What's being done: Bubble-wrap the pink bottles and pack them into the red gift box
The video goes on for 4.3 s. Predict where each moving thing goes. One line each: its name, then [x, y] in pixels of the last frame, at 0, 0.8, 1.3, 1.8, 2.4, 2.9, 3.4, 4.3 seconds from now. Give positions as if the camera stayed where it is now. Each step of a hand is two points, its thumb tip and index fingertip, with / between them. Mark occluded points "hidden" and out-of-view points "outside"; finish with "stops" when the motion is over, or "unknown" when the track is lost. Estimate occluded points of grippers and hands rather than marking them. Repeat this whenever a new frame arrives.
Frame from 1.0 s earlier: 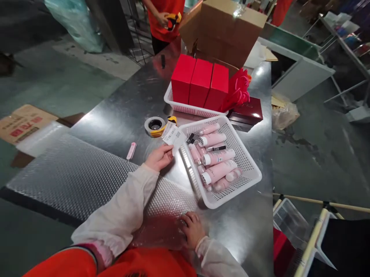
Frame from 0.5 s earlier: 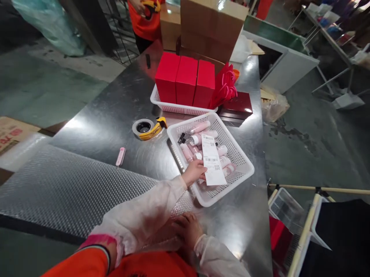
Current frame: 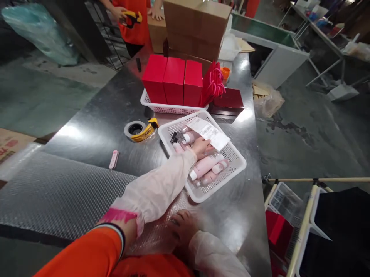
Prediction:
white paper order slip: [209, 132] [215, 126] stops
pink bottle with white cap: [203, 149] [217, 155] [220, 167] [140, 213] [107, 237] outside [51, 272] [35, 247]
long bubble wrap sheet: [69, 196] [69, 196] [69, 196] [69, 196] [69, 196] [88, 192] [80, 192] [69, 189]
left hand: [214, 141]/[214, 139] [201, 159]/[199, 147] [193, 172]/[194, 164] [149, 217]/[140, 199] [145, 225]/[140, 206] [127, 220]/[135, 219] [136, 222]/[128, 212] [115, 219]/[110, 209]
right hand: [169, 237]/[166, 225] [171, 238]/[166, 221] [172, 236]/[167, 221] [173, 226]/[166, 218] [174, 226]/[167, 224] [135, 226]/[138, 225] [123, 208]/[115, 212] [125, 199]/[116, 194]

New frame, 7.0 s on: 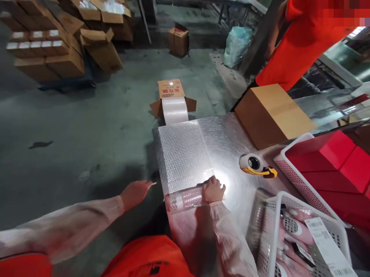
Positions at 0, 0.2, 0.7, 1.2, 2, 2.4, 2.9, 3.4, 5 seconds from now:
pink bottle with white cap: [186, 199] [188, 199] [187, 196] [199, 205] [216, 197] [218, 205] [220, 193] [227, 200] [230, 215]
pink utility knife: [151, 184] [190, 151] [187, 153] stops
yellow tape dispenser: [257, 165] [257, 165] [257, 165] [257, 165] [242, 178] [232, 202] [206, 205] [222, 201] [209, 211]
left hand: [153, 182]/[159, 182] [186, 155]/[192, 151] [188, 180]/[189, 179] unknown
right hand: [206, 184]/[208, 177] [205, 181]/[208, 174] [196, 178]/[198, 174] [205, 215]/[204, 194] [221, 218]/[222, 207] [222, 217]/[221, 209] [222, 213]/[234, 206] [229, 213]/[236, 202] [226, 225]/[237, 216]

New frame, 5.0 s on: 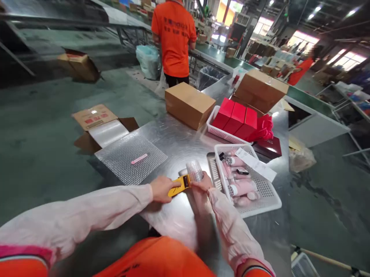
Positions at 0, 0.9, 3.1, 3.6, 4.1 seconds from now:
pink bottle with white cap: [198, 180] [219, 193] [218, 138] stops
pink bottle with white cap: [235, 162] [235, 162] [242, 183] [250, 176] [134, 149]
yellow tape dispenser: [179, 185] [195, 203] [196, 167] stops
left hand: [170, 198]/[180, 186] [184, 220]/[195, 208] [242, 173]/[245, 172] [217, 194]/[216, 164] [126, 155]/[123, 143]
right hand: [190, 183]/[197, 173] [208, 200]/[216, 193] [251, 189]/[248, 179] [244, 173]/[252, 161] [146, 167]/[145, 168]

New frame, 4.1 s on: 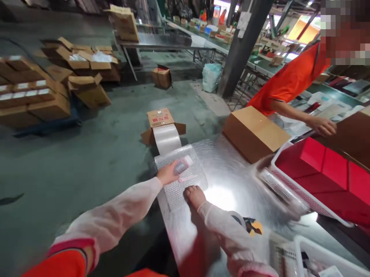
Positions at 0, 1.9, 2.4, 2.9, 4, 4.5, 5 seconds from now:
pink bottle with white cap: [181, 166] hidden [185, 219] [182, 197] [176, 224] [176, 221] [176, 220]
long bubble wrap sheet: [180, 178] hidden [168, 180] [166, 170] stops
pink utility knife: [186, 178] [163, 205] hidden hidden hidden [171, 178] [171, 186]
left hand: [176, 176]/[177, 162] [167, 210]/[169, 211] [182, 231]/[182, 217] [176, 208]/[176, 198] unknown

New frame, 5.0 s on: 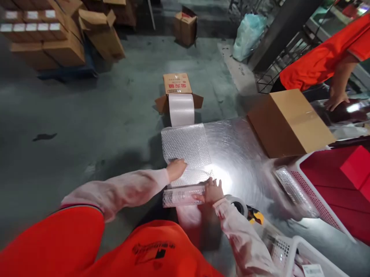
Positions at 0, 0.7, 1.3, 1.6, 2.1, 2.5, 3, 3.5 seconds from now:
pink bottle with white cap: [185, 195] [183, 197] [185, 200] [185, 198] [187, 202] [201, 207] [198, 214] [196, 234]
pink utility knife: [184, 163] [176, 166] [188, 140] [186, 145] stops
yellow tape dispenser: [247, 212] [247, 212] [247, 212] [247, 212] [247, 212] [247, 212] [247, 212] [255, 229]
left hand: [184, 165]/[185, 169] [175, 168]/[175, 169] [185, 145]/[187, 145] [196, 165]/[198, 159] [199, 179]/[201, 179] [195, 202]/[200, 198] [201, 204]/[207, 201] [242, 225]/[250, 216]
right hand: [195, 195]/[206, 185] [192, 203]/[192, 185] [194, 209]/[195, 190] [194, 206]/[196, 189] [204, 206]/[201, 196] [202, 213]/[207, 202] [195, 220]/[203, 203] [195, 222]/[197, 211]

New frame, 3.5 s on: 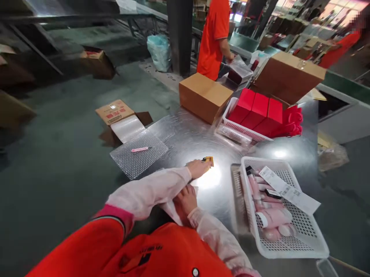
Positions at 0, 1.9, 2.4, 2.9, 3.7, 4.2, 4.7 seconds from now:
pink bottle with white cap: [178, 202] [185, 164] [209, 153] [235, 140] stops
pink bottle with white cap: [274, 218] [274, 218] [274, 218] [275, 213] [277, 204] [138, 177] hidden
yellow tape dispenser: [206, 163] [172, 178] [178, 173] [189, 158] [200, 143] stops
left hand: [203, 170]/[208, 162] [171, 193]/[174, 177] [177, 184]/[180, 173] unknown
right hand: [176, 196]/[175, 188] [189, 175]/[192, 162] unknown

